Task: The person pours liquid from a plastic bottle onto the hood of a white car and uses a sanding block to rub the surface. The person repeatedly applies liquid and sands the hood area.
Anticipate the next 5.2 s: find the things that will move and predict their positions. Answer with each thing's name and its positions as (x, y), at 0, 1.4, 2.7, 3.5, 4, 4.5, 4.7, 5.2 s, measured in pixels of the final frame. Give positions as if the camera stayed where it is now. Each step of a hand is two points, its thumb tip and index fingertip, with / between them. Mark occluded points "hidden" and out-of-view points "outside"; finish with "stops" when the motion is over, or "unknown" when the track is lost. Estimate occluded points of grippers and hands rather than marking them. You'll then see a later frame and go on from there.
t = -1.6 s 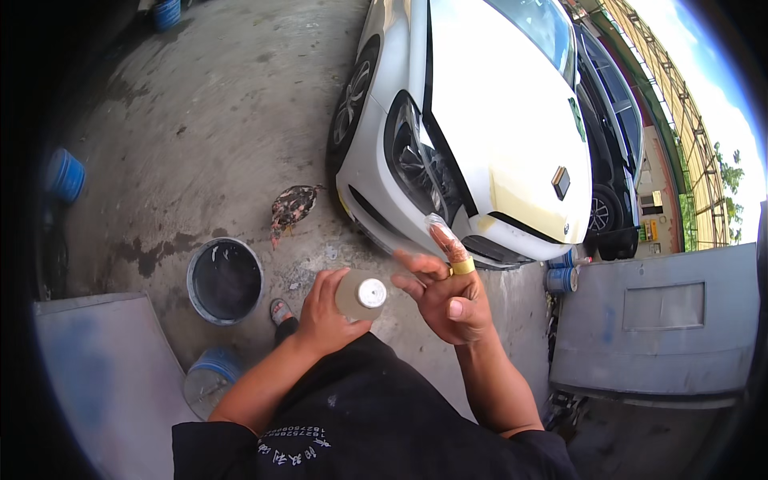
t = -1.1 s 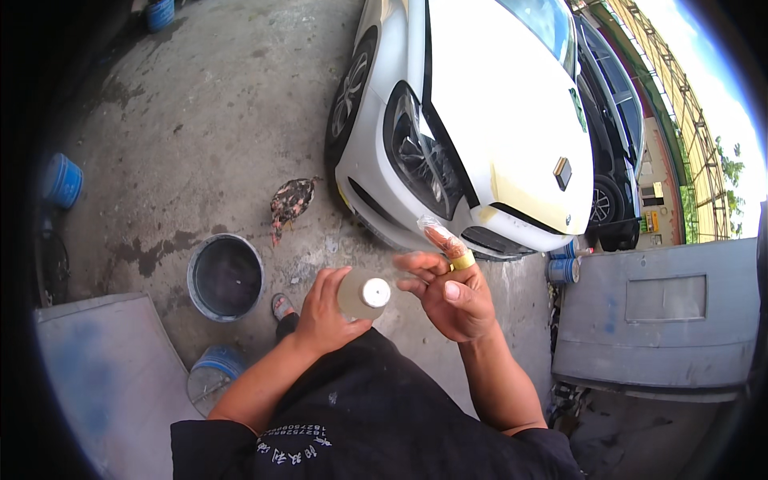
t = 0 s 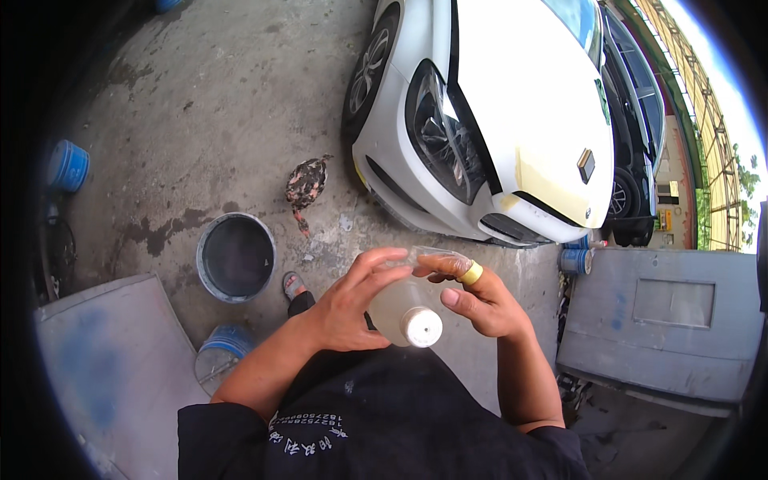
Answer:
clear plastic bottle with white cap: (401, 312) (401, 305) (406, 304) (394, 297) (424, 277) (490, 259) (500, 259) (543, 252)
left hand: (393, 330)/(411, 270) (392, 329)/(412, 259) (393, 326)/(418, 257) (386, 321)/(408, 256) (429, 302)/(422, 244) (489, 281)/(492, 241) (500, 279)/(503, 243) (536, 263)/(551, 240)
right hand: (442, 296)/(422, 260) (441, 290)/(420, 246) (462, 286)/(428, 249) (494, 293)/(466, 250) (515, 322)/(515, 312) (501, 349)/(507, 342) (514, 330)/(519, 322) (576, 256)/(591, 239)

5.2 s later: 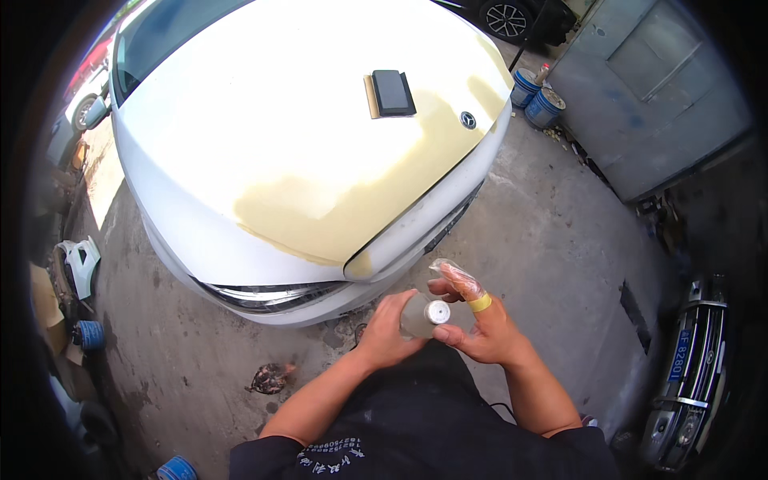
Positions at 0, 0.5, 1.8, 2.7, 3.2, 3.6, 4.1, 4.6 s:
clear plastic bottle with white cap: (420, 316) (444, 249) (320, 258) (305, 233) (323, 180) (322, 160) (312, 149) (316, 131)
black sanding block with sandpaper: (390, 92) (390, 92) (384, 90) (433, 148) (427, 141) (443, 141) (445, 143) (448, 108)
left hand: (425, 335)/(415, 290) (448, 285)/(427, 233) (353, 263)/(324, 246) (329, 245)/(306, 228) (336, 191)/(323, 189) (321, 155)/(321, 171) (304, 137)/(310, 161) (310, 116)/(313, 143)
right hand: (435, 330)/(441, 269) (454, 252)/(450, 199) (364, 107)/(390, 74) (428, 168)/(431, 139) (419, 156)/(434, 131) (432, 151)/(453, 131) (428, 158)/(458, 133) (427, 124)/(456, 96)

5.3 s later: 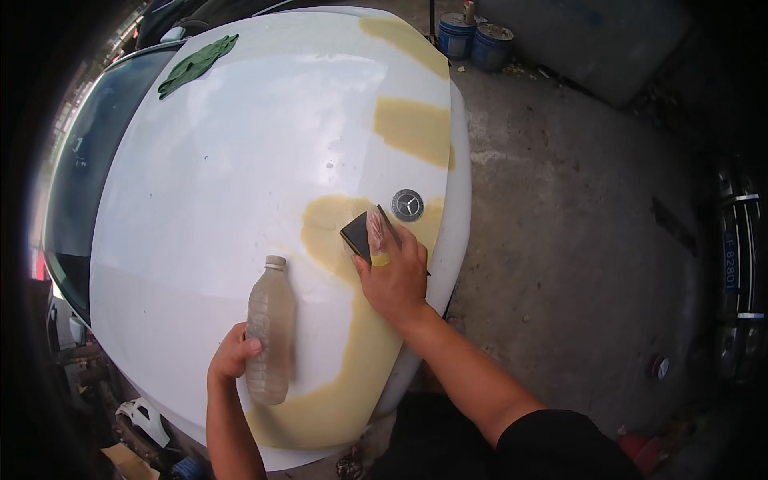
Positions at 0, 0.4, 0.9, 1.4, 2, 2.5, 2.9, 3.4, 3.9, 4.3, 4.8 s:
black sanding block with sandpaper: (370, 235) (369, 228) (364, 226) (377, 240) (353, 217) (372, 251) (365, 257) (339, 225) (320, 199) (317, 213) (304, 211)
left hand: (256, 344)/(275, 334) (255, 344)/(274, 333) (249, 346)/(270, 336) (250, 347)/(267, 337) (256, 342)/(272, 334) (259, 342)/(273, 332) (262, 340)/(276, 329) (269, 336)/(283, 322) (269, 332)/(285, 321) (255, 354)/(272, 335) (250, 350)/(271, 335)
right hand: (355, 260)/(375, 218) (357, 253)/(374, 211) (353, 255)/(376, 211) (358, 261)/(370, 216) (348, 246)/(361, 204) (363, 278)/(378, 237) (363, 285)/(369, 243) (344, 248)/(336, 205) (330, 228)/(321, 187) (325, 236)/(313, 198) (317, 231)/(295, 186)

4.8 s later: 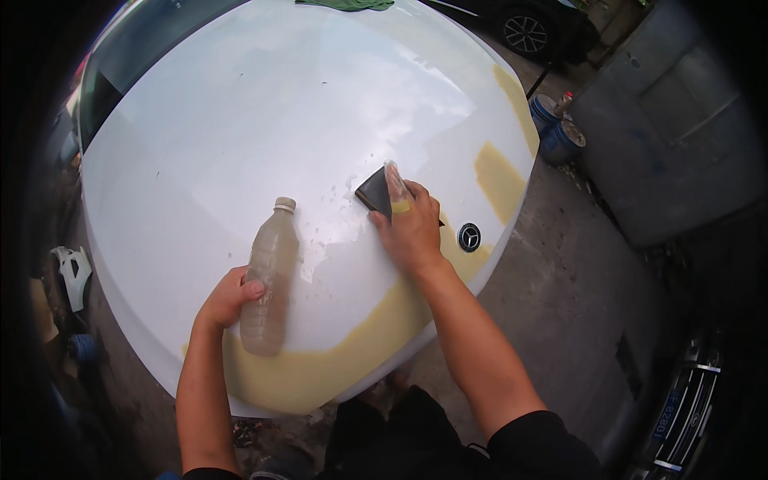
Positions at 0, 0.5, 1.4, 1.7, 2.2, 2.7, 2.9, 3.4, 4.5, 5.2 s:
black sanding block with sandpaper: (382, 194) (379, 220) (389, 225) (394, 185) (390, 207) (386, 253) (383, 213) (374, 187) (379, 278) (368, 188)
right hand: (378, 217)/(391, 170) (377, 243)/(385, 200) (385, 245)/(397, 201) (388, 212)/(403, 167) (384, 229)/(392, 183) (385, 279)/(387, 237) (384, 236)/(386, 191) (373, 210)/(381, 160) (379, 299)/(380, 260) (369, 209)/(378, 160)

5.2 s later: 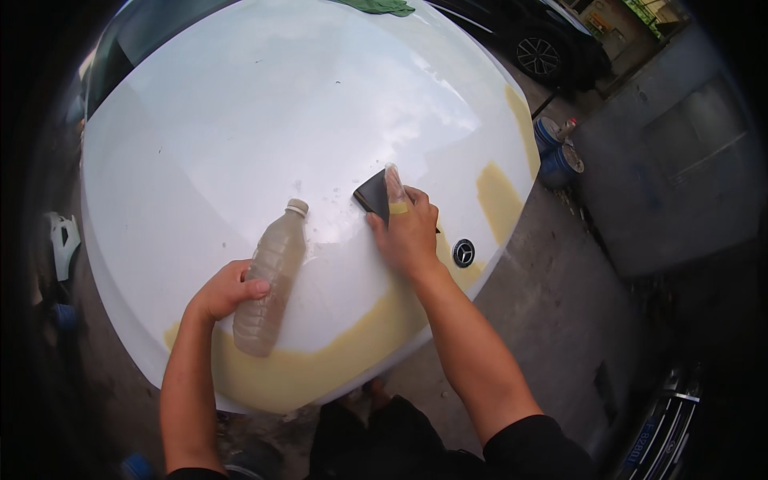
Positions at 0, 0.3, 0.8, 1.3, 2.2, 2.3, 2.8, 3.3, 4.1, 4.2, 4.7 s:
clear plastic bottle with white cap: (271, 280) (271, 281) (273, 279) (271, 279) (264, 269) (266, 252) (282, 226) stops
black sanding block with sandpaper: (379, 197) (379, 232) (398, 200) (408, 195) (412, 240) (421, 247) (408, 213) (392, 205) (394, 206) (423, 242) (422, 236)
left hand: (268, 288)/(278, 279) (267, 287)/(276, 278) (268, 289)/(276, 281) (265, 288)/(274, 282) (261, 278)/(266, 269) (263, 257)/(268, 252) (274, 222)/(282, 227) stops
right hand: (377, 218)/(393, 171) (375, 255)/(388, 210) (389, 222)/(408, 177) (399, 216)/(421, 175) (397, 259)/(425, 227) (400, 257)/(431, 226) (390, 235)/(421, 206) (384, 231)/(415, 193) (385, 230)/(414, 196) (401, 254)/(434, 219) (400, 246)/(437, 215)

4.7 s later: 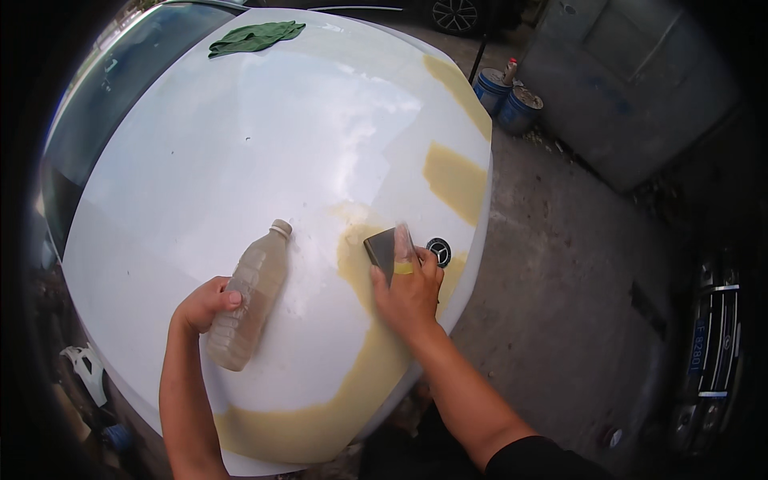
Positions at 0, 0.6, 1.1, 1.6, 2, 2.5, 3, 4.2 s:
clear plastic bottle with white cap: (250, 296) (251, 298) (253, 299) (256, 295) (256, 297) (260, 296) (262, 294) (249, 329)
black sanding block with sandpaper: (389, 251) (373, 238) (381, 282) (370, 261) (368, 280) (358, 247) (348, 221) (363, 312)
left hand: (237, 299)/(255, 297) (242, 300)/(257, 296) (243, 300)/(258, 295) (245, 298)/(260, 295) (245, 298)/(260, 296) (250, 296)/(263, 295) (253, 297)/(265, 294) (246, 337)/(254, 323)
right hand: (372, 269)/(395, 224) (366, 262)/(390, 215) (372, 292)/(387, 249) (364, 283)/(371, 241) (363, 299)/(367, 257) (358, 276)/(361, 230) (349, 254)/(352, 207) (366, 328)/(356, 290)

